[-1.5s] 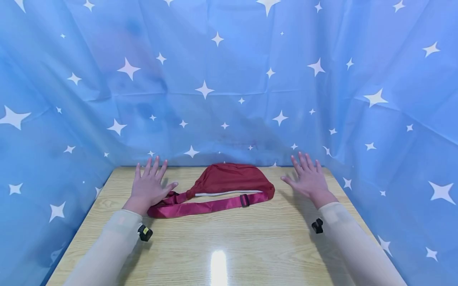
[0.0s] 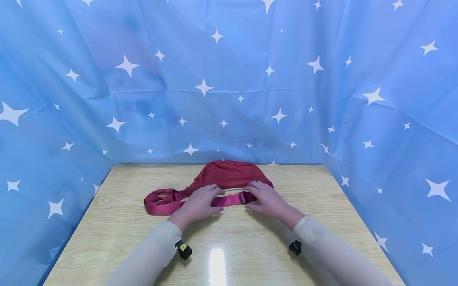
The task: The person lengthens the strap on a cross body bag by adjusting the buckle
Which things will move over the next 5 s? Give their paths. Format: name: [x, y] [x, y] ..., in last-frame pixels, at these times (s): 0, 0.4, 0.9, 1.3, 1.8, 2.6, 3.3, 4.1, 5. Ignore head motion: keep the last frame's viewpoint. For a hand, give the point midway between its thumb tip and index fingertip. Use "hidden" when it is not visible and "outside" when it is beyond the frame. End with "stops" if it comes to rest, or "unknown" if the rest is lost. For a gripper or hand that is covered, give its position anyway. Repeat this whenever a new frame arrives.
left hand: [229, 202] [232, 203] [235, 203] [236, 199] [238, 198] [241, 196] [244, 195] [241, 197] [241, 198]

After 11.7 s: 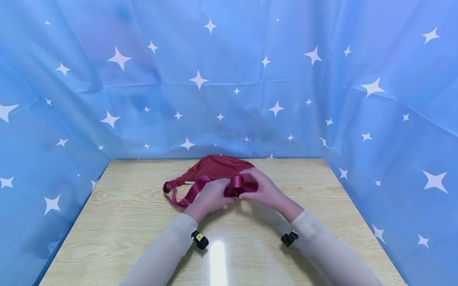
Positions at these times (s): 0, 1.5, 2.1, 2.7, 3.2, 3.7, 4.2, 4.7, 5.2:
right hand: [244, 186] [253, 194] [244, 193] [252, 193] [246, 193] [244, 192] [254, 191] [244, 193] [242, 188]

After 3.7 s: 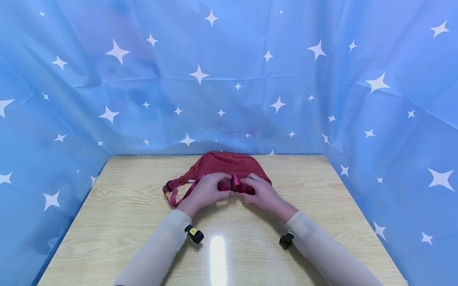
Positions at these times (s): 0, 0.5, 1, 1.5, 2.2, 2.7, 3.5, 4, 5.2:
left hand: [239, 186] [237, 186] [237, 185] [235, 185] [233, 184] [234, 185] [224, 189] [223, 192] [231, 188]
right hand: [245, 189] [254, 188] [245, 190] [243, 185] [251, 186] [235, 184] [235, 188] stops

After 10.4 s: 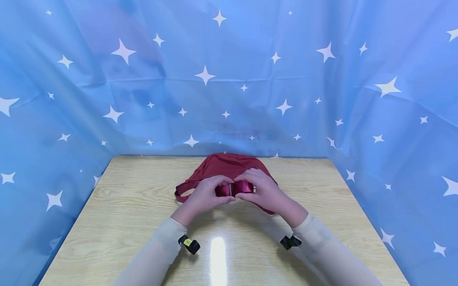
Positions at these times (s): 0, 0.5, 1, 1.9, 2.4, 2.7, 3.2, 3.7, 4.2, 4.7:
left hand: [240, 192] [238, 191] [238, 190] [235, 190] [233, 189] [232, 189] [231, 189] [227, 187] stops
right hand: [241, 190] [244, 186] [242, 187] [241, 185] [248, 186] [262, 189] [264, 200] [270, 196] [277, 194] [258, 195]

